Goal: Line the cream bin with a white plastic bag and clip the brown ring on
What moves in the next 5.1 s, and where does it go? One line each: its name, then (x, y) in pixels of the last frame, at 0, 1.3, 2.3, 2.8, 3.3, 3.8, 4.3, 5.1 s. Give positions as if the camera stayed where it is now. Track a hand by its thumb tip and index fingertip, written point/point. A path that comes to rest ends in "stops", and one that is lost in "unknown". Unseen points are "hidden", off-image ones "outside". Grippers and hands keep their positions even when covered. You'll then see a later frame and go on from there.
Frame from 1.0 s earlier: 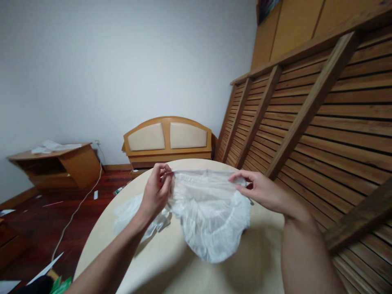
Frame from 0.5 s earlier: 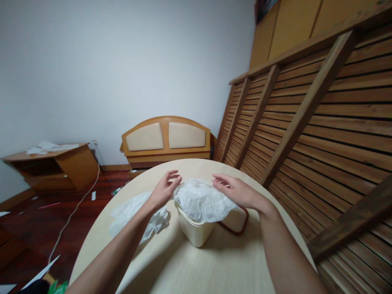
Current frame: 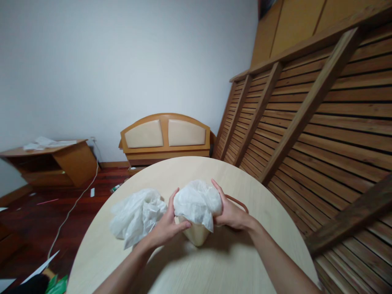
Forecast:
white plastic bin liner: (197, 203) (198, 212) (200, 221) (201, 220) (208, 217) (205, 220) (210, 228) (200, 220)
cream bin: (197, 233) (197, 222) (199, 220) (200, 217) (202, 220) (202, 219) (207, 227) (198, 218)
left hand: (191, 222)/(179, 189) (198, 240)/(185, 200) (188, 244)/(176, 195) unknown
right hand: (208, 226)/(213, 181) (206, 235)/(204, 195) (213, 232)/(206, 191) (218, 198)/(209, 192) (229, 187)/(229, 190) (212, 204)/(210, 188) (217, 201)/(207, 196) (209, 209)/(205, 204)

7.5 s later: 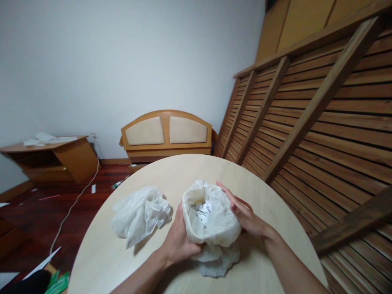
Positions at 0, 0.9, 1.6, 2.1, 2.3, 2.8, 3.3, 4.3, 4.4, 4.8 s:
white plastic bin liner: (212, 225) (202, 228) (201, 225) (201, 228) (205, 229) stops
cream bin: (208, 219) (199, 212) (197, 210) (197, 210) (201, 210) stops
brown ring: hidden (236, 209) (236, 209) (236, 209) (237, 211) (247, 184) (208, 200) (200, 195) stops
right hand: (231, 201)/(215, 185) (203, 231)/(200, 203) (202, 227)/(199, 202) (220, 214)/(214, 202) (241, 201)/(238, 197) (253, 184)/(252, 185) (226, 192)/(227, 193) (209, 210)/(209, 189) (208, 212)/(208, 191) (214, 211)/(208, 194)

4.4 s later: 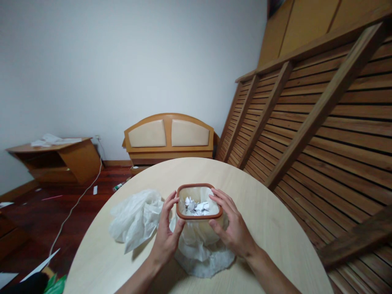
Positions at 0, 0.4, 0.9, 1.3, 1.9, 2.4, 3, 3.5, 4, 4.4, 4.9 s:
white plastic bin liner: (203, 237) (203, 237) (203, 237) (203, 237) (204, 236) (187, 184) (158, 174) stops
cream bin: (200, 217) (200, 217) (200, 217) (200, 217) (201, 217) (184, 175) (155, 169) stops
brown ring: (199, 201) (199, 201) (200, 201) (200, 202) (200, 201) (181, 165) (153, 160) stops
crumpled white plastic bag: (137, 217) (137, 217) (137, 217) (137, 217) (137, 217) (137, 217) (137, 217) (129, 205) stops
left hand: (182, 217)/(179, 201) (181, 217)/(180, 200) (179, 211)/(181, 200) (180, 213)/(183, 196) (187, 218)/(191, 210) (184, 171)/(181, 174) (165, 199)/(152, 181) (145, 202)/(142, 191) (197, 216)/(196, 202) (195, 207)/(196, 200) (194, 207)/(196, 199)
right hand: (208, 220)/(208, 197) (214, 218)/(208, 201) (214, 213)/(207, 195) (212, 214)/(206, 191) (217, 210)/(212, 185) (218, 208)/(215, 196) (217, 210)/(215, 201) (218, 210)/(215, 203) (210, 207)/(212, 198) (206, 203)/(205, 196) unknown

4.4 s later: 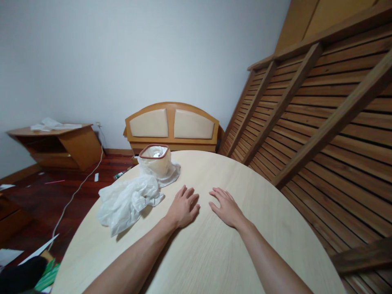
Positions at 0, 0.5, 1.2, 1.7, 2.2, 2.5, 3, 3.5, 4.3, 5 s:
white plastic bin liner: (159, 167) (159, 167) (159, 167) (159, 167) (165, 171) (179, 176) (202, 203) (208, 210) (207, 214) (214, 219)
cream bin: (156, 161) (156, 161) (156, 161) (156, 161) (161, 162) (177, 167) (200, 189) (206, 195) (207, 197) (212, 201)
brown ring: (154, 152) (154, 152) (154, 152) (154, 152) (156, 151) (172, 156) (197, 175) (204, 180) (205, 179) (209, 185)
left hand: (198, 206)/(199, 198) (197, 206)/(199, 196) (198, 206)/(199, 197) (187, 184)/(188, 178) (164, 158)/(164, 158) (177, 165)/(177, 164) (196, 191)/(196, 190) (198, 199)/(199, 198) (203, 192)/(206, 193) (207, 201)/(212, 203)

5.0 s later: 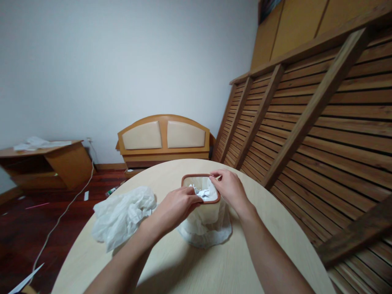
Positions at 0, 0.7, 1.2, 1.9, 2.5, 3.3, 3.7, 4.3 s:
brown ring: (201, 189) (202, 191) (203, 191) (199, 190) (196, 189) (196, 188) (197, 184) (203, 180)
left hand: (199, 203)/(204, 204) (202, 208)/(207, 211) (203, 210)/(207, 211) (197, 205)/(201, 208) (190, 202)/(190, 208) (189, 201)/(190, 206) (190, 196)/(193, 198) (193, 194)/(198, 187)
right hand: (212, 176)/(210, 174) (212, 176)/(211, 179) (212, 176)/(212, 179) (209, 175)/(206, 176) (204, 212)/(201, 173) (203, 206)/(201, 172) (204, 203)/(203, 170) (207, 200)/(205, 167)

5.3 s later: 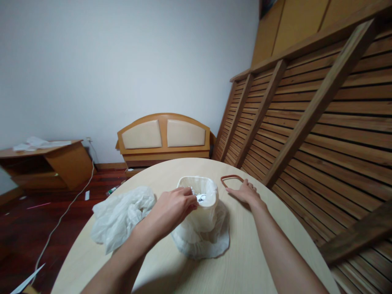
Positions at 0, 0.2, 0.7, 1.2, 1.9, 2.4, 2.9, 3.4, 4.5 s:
white plastic bin liner: (202, 226) (202, 226) (202, 226) (201, 219) (197, 212) (197, 208) (197, 205) (196, 203) (196, 199)
cream bin: (201, 207) (201, 207) (201, 207) (200, 200) (197, 193) stops
left hand: (195, 205)/(193, 210) (196, 205)/(193, 210) (195, 205)/(192, 210) (196, 200)/(196, 203) (193, 233)/(194, 230) (184, 234)/(187, 239) (180, 229)/(186, 231) (178, 219)/(182, 219) (169, 209)/(172, 205)
right hand: (227, 188)/(247, 179) (229, 187)/(250, 179) (230, 187)/(250, 180) (225, 168)/(224, 167) (213, 213)/(209, 212) (205, 233)/(206, 236) (202, 229)/(199, 230) (206, 215)/(203, 216) (212, 203)/(210, 198)

